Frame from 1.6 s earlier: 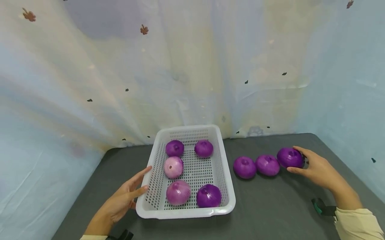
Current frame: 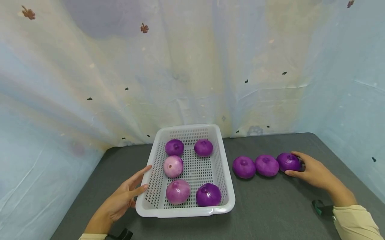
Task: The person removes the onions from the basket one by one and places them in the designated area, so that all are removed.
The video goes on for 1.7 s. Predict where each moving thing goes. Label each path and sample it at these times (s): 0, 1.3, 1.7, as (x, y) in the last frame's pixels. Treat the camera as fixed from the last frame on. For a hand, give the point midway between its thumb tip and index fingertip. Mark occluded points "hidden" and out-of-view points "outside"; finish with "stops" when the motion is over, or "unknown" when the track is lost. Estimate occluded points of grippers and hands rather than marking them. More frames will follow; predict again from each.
right hand: (287, 164) (258, 141) (202, 141)

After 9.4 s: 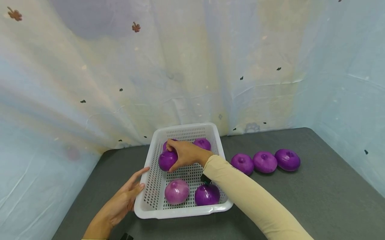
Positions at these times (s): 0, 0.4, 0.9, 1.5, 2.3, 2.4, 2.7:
purple onion with pale underside: (168, 161) (168, 159) (169, 157) (168, 158) (168, 158) (168, 157) (165, 152)
right hand: (167, 163) (166, 160) (166, 157) (164, 159) (163, 159) (162, 157) (159, 153)

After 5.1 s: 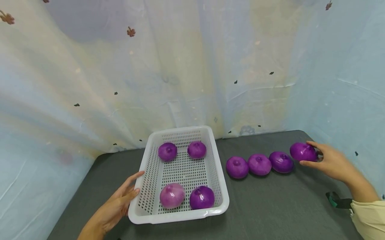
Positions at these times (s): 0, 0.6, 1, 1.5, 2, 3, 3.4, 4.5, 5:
large dark purple onion: (202, 198) (202, 198) (202, 198) (202, 198) (202, 198) (202, 198) (202, 198) (193, 190) (195, 190)
right hand: (302, 153) (303, 157) (303, 160) (303, 159) (303, 157) (218, 167) (195, 191) (189, 192) (190, 192)

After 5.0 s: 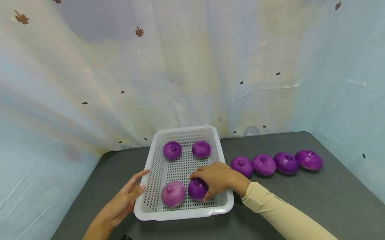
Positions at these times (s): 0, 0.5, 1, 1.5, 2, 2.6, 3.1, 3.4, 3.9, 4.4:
large dark purple onion: (199, 189) (197, 183) (213, 179) (226, 189) (226, 189) (240, 181) (245, 188) (247, 189) stops
right hand: (194, 191) (191, 185) (207, 181) (219, 191) (221, 191) (237, 183) (242, 189) stops

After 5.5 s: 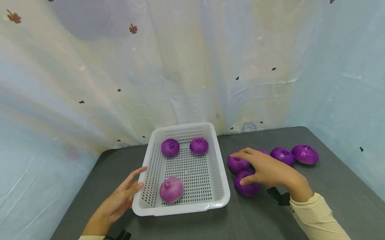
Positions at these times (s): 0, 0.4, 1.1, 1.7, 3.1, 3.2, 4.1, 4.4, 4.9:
magenta-purple onion: (199, 146) (199, 146) (199, 146) (197, 149) (195, 152) (194, 152) (201, 153) (210, 158) (222, 169)
right hand: (233, 170) (208, 153) (193, 144) (194, 148) (191, 153) (190, 152) (198, 153) (207, 159) (218, 171)

